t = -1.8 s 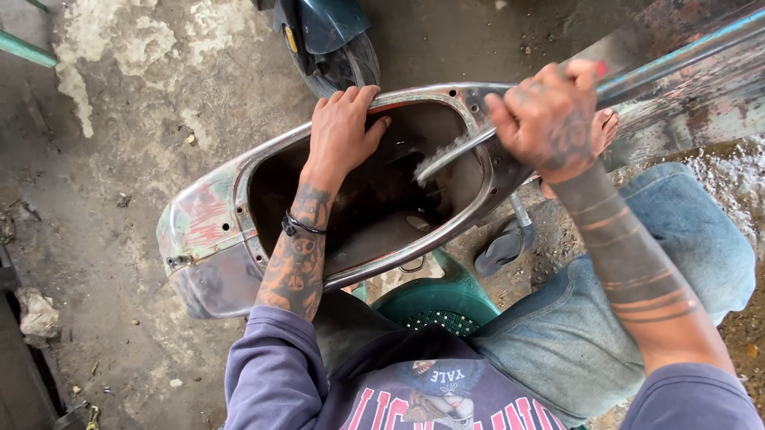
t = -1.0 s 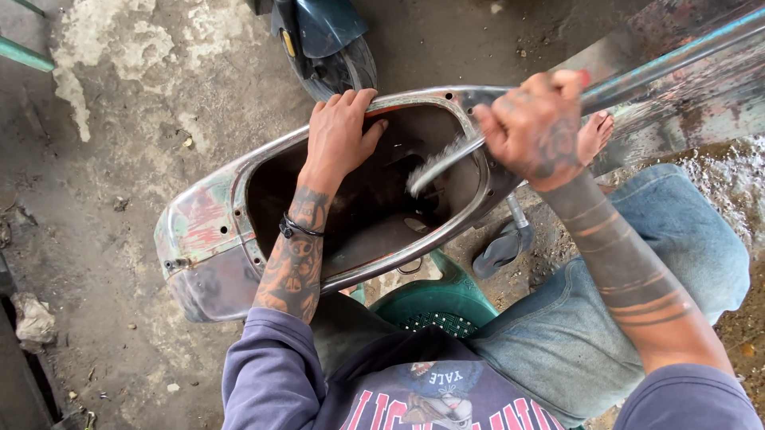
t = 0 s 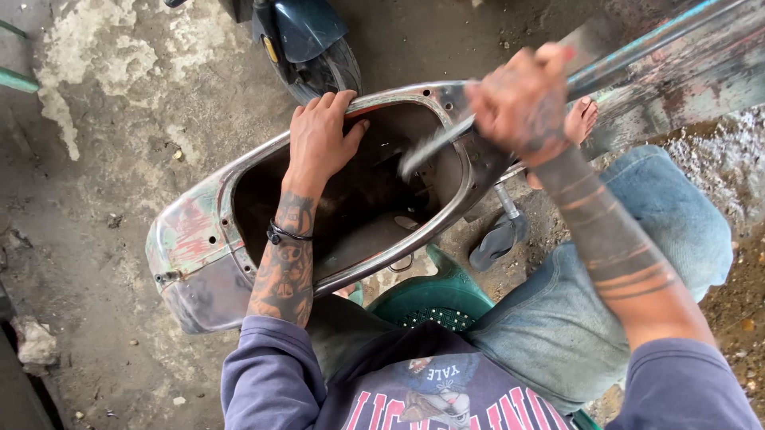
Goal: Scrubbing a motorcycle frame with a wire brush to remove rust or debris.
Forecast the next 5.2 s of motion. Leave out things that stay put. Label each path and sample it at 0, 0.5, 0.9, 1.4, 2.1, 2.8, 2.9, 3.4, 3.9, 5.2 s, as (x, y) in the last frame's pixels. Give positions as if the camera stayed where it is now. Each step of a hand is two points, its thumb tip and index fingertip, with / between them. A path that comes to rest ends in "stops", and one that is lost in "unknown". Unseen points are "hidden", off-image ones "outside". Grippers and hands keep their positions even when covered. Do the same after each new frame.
wire brush with red-tipped handle: (461, 127) (494, 91) (470, 120) (515, 80) (457, 138) (461, 126) (447, 142) (466, 114) (492, 83) (495, 77)
right hand: (475, 86)/(497, 103) (519, 63)/(532, 84) (483, 78)/(501, 98) (529, 50)/(537, 76) (481, 90)/(498, 107) (477, 82)/(500, 104) (465, 102)/(485, 116) (493, 77)/(505, 95) (526, 56)/(534, 79) (529, 50)/(528, 63)

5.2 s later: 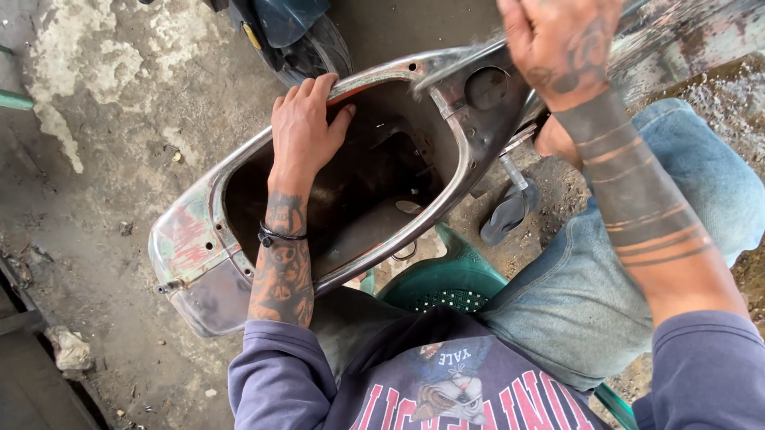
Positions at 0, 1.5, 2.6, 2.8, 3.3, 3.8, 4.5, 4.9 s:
wire brush with red-tipped handle: (486, 49) (448, 119) (478, 64) (447, 119) (441, 131) (444, 123) (469, 91) (468, 90)
right hand: (521, 15)/(521, 29) (462, 76)/(492, 94) (504, 40)/(525, 61) (461, 65)/(483, 76) (454, 80)/(485, 94) (460, 78)/(482, 93) (489, 54)/(510, 76) (491, 42)/(505, 57)

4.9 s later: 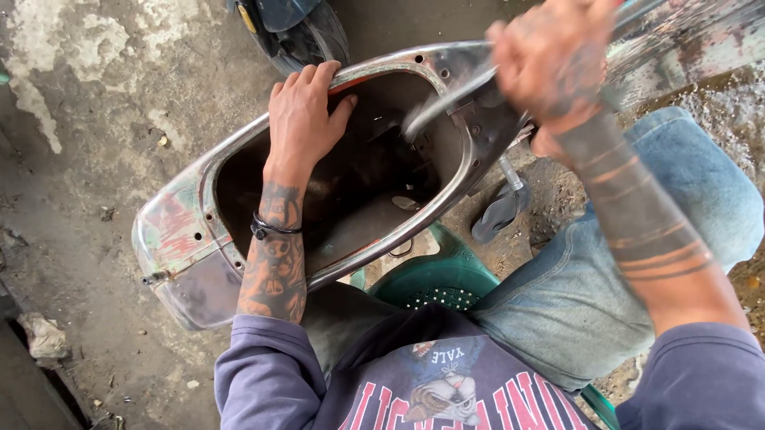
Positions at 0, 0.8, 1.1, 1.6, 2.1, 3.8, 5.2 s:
wire brush with red-tipped handle: (476, 82) (493, 56) (477, 73) (498, 50) (467, 95) hidden (456, 97)
left hand: (351, 99)/(335, 65) (350, 100)/(334, 65) (350, 100)/(334, 65) (351, 100)/(334, 66) (350, 100)/(334, 66) (415, 138)/(448, 98) (334, 104)/(332, 65)
right hand: (503, 33)/(516, 49) (528, 16)/(538, 43) (506, 34)/(525, 59) (534, 17)/(542, 41) (500, 46)/(512, 60) outside/(693, 14) (468, 76)/(501, 75)

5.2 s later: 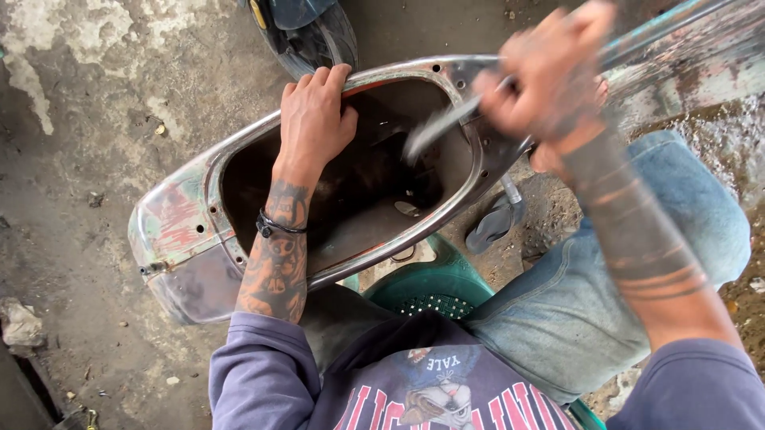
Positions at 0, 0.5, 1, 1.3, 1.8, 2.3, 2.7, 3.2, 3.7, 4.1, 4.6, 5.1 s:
wire brush with red-tipped handle: (469, 107) (464, 129) (490, 106) (470, 126) (477, 116) (509, 69) (501, 85) (521, 68) (511, 68) (535, 53) (527, 59) (492, 98)
right hand: (482, 88)/(514, 90) (481, 88)/(519, 88) (500, 65)/(544, 71) (485, 73)/(527, 83) (510, 56)/(537, 70) (555, 35)/(570, 56) (544, 47)/(559, 68) (569, 42)/(569, 53) (550, 44)/(563, 63) (556, 33)/(564, 57) (565, 35)/(570, 52) (528, 52)/(541, 69)

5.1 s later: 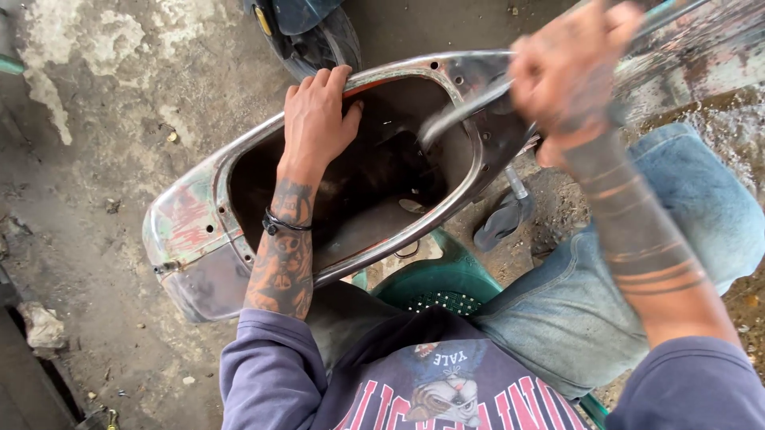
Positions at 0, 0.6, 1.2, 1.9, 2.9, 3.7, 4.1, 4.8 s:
wire brush with red-tipped handle: (491, 94) (494, 77) (487, 95) (520, 59) (497, 89) (530, 61) (546, 46) (488, 96)
right hand: (526, 48)/(540, 65) (536, 40)/(550, 63) (531, 50)/(542, 74) (563, 38)/(572, 56) (531, 48)/(545, 66) (573, 34)/(580, 56) (590, 27)/(592, 41) (519, 57)/(540, 75)

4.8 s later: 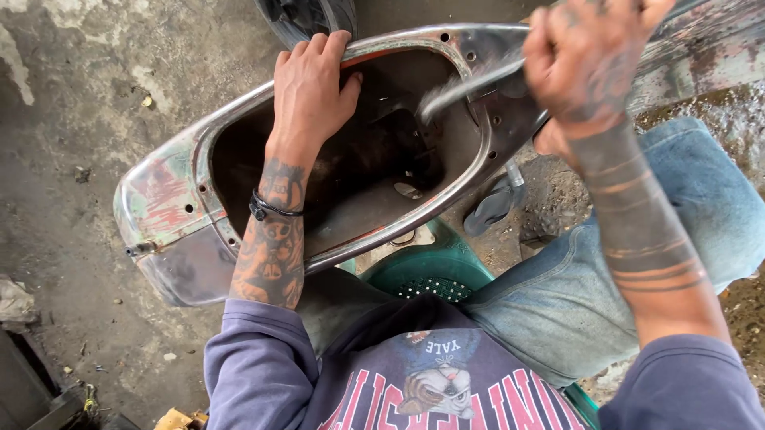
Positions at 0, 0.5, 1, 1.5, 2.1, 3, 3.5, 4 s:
wire brush with red-tipped handle: (500, 73) (523, 49) (553, 28) (553, 18) (486, 70) (504, 57) (476, 85) (478, 83)
right hand: (538, 30)/(558, 53) (575, 7)/(584, 36) (593, 11)/(605, 26) outside/(599, 13) (530, 13)/(547, 42) (552, 6)/(563, 35) (522, 23)/(537, 42) (521, 28)/(535, 48)

